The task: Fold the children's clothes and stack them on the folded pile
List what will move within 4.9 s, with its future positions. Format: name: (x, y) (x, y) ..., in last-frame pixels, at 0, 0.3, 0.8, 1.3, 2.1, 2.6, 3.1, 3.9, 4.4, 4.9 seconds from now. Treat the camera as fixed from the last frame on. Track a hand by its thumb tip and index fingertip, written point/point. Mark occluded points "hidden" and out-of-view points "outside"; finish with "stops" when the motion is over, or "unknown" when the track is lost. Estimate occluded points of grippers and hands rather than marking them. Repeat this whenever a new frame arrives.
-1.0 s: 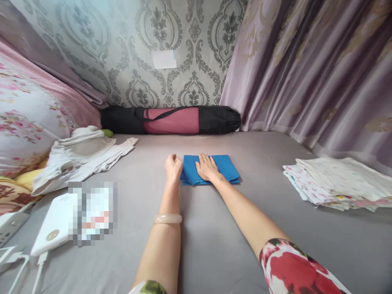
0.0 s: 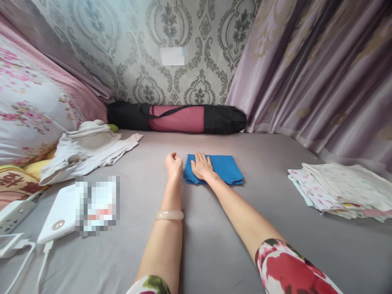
folded blue garment: (214, 169) (214, 169) (214, 169) (214, 169) (214, 169) (214, 169) (213, 169) (214, 170) (215, 170) (226, 172)
left hand: (176, 157)/(176, 153) (173, 156)/(174, 152) (175, 155)/(174, 153) (186, 156)/(186, 153) (204, 166)/(200, 159) (200, 165)/(195, 157) (194, 162)/(188, 158) (193, 162)/(190, 167) unknown
right hand: (192, 161)/(196, 154) (184, 161)/(188, 153) (183, 162)/(186, 155) (200, 164)/(203, 156) (214, 166)/(215, 158) (224, 162)/(227, 155) (231, 159)/(230, 156) (234, 162)/(240, 167) (232, 166)/(239, 170) (242, 166)/(245, 170)

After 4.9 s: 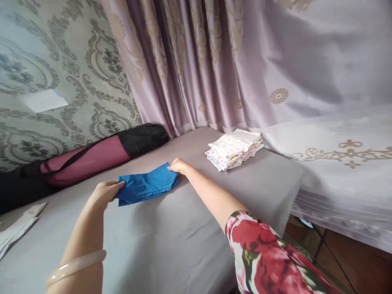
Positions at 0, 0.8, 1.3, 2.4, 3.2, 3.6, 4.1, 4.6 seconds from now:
folded blue garment: (147, 185) (226, 142) (242, 132) (241, 132) (241, 132) (193, 150) stops
left hand: (126, 182)/(124, 184) (203, 145)/(200, 149) (222, 140)/(220, 144) (226, 146)/(226, 150) (220, 151)/(213, 150) (182, 175)/(180, 173) (167, 181)/(167, 181) (164, 180)/(164, 180)
right hand: (167, 169)/(170, 171) (234, 128)/(236, 130) (249, 120)/(249, 123) (253, 129)/(251, 130) (233, 130)/(234, 129) (220, 144)/(220, 139) (206, 157)/(204, 152) (173, 175)/(170, 172)

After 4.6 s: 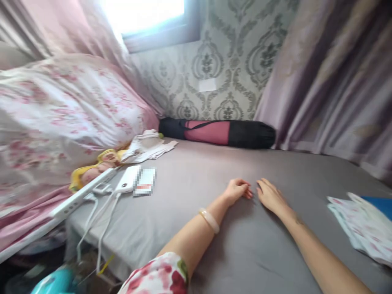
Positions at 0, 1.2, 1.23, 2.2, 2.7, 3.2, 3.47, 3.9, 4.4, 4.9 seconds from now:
white long-sleeved child's shirt: (147, 148) (152, 145) (152, 145) (175, 137) (198, 156) (215, 168) (225, 167) (241, 176) (240, 173) (255, 171)
left hand: (250, 186)/(251, 186) (143, 154)/(142, 153) unknown
right hand: (259, 188)/(256, 182) (244, 184)/(244, 178) (244, 184)/(244, 178) (244, 184)/(244, 179) (244, 183)/(243, 175) unknown

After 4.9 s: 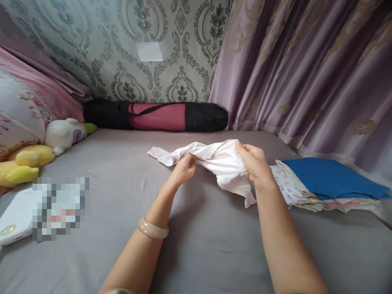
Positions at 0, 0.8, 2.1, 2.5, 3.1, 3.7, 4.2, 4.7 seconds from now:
white long-sleeved child's shirt: (213, 162) (224, 167) (171, 132) (182, 101) (190, 115) (188, 127) (182, 130) (167, 181)
left hand: (194, 166)/(197, 163) (205, 165)/(205, 161) (114, 69)/(115, 80) (126, 67)/(130, 76) unknown
right hand: (234, 141)/(234, 150) (243, 135)/(239, 145) (231, 82)/(235, 88) (237, 79)/(233, 88) (236, 74)/(233, 83) (238, 84)/(234, 87) (244, 71)/(240, 81) unknown

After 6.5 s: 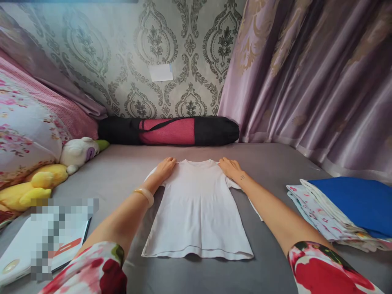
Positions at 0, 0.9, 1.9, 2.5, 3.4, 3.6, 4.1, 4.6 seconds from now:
left hand: (174, 164)/(175, 165) (192, 171)/(188, 164) (225, 177)/(226, 182) (228, 182)/(228, 178) (228, 191)/(233, 185) (228, 191)/(233, 185) (225, 191)/(222, 177) (225, 191)/(223, 181)
right hand: (220, 164)/(220, 165) (208, 169)/(209, 161) (232, 194)/(225, 194) (235, 183)/(236, 188) (284, 188)/(275, 177) (282, 188)/(274, 180) (220, 174)/(221, 168) (241, 180)/(241, 173)

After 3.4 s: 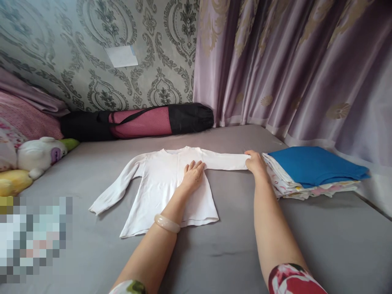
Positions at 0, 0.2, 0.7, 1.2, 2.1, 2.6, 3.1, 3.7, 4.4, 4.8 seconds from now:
left hand: (202, 171)/(207, 166) (203, 171)/(207, 166) (200, 171)/(198, 160) (200, 171)/(199, 163) (189, 174)/(195, 170) unknown
right hand: (250, 162)/(245, 154) (248, 162)/(244, 157) (195, 157)/(197, 152) (214, 160)/(216, 155) (188, 161)/(189, 155) (180, 156)/(186, 149) (178, 156)/(183, 148) (148, 159)/(154, 153) (144, 162)/(146, 157) (142, 164)/(144, 157)

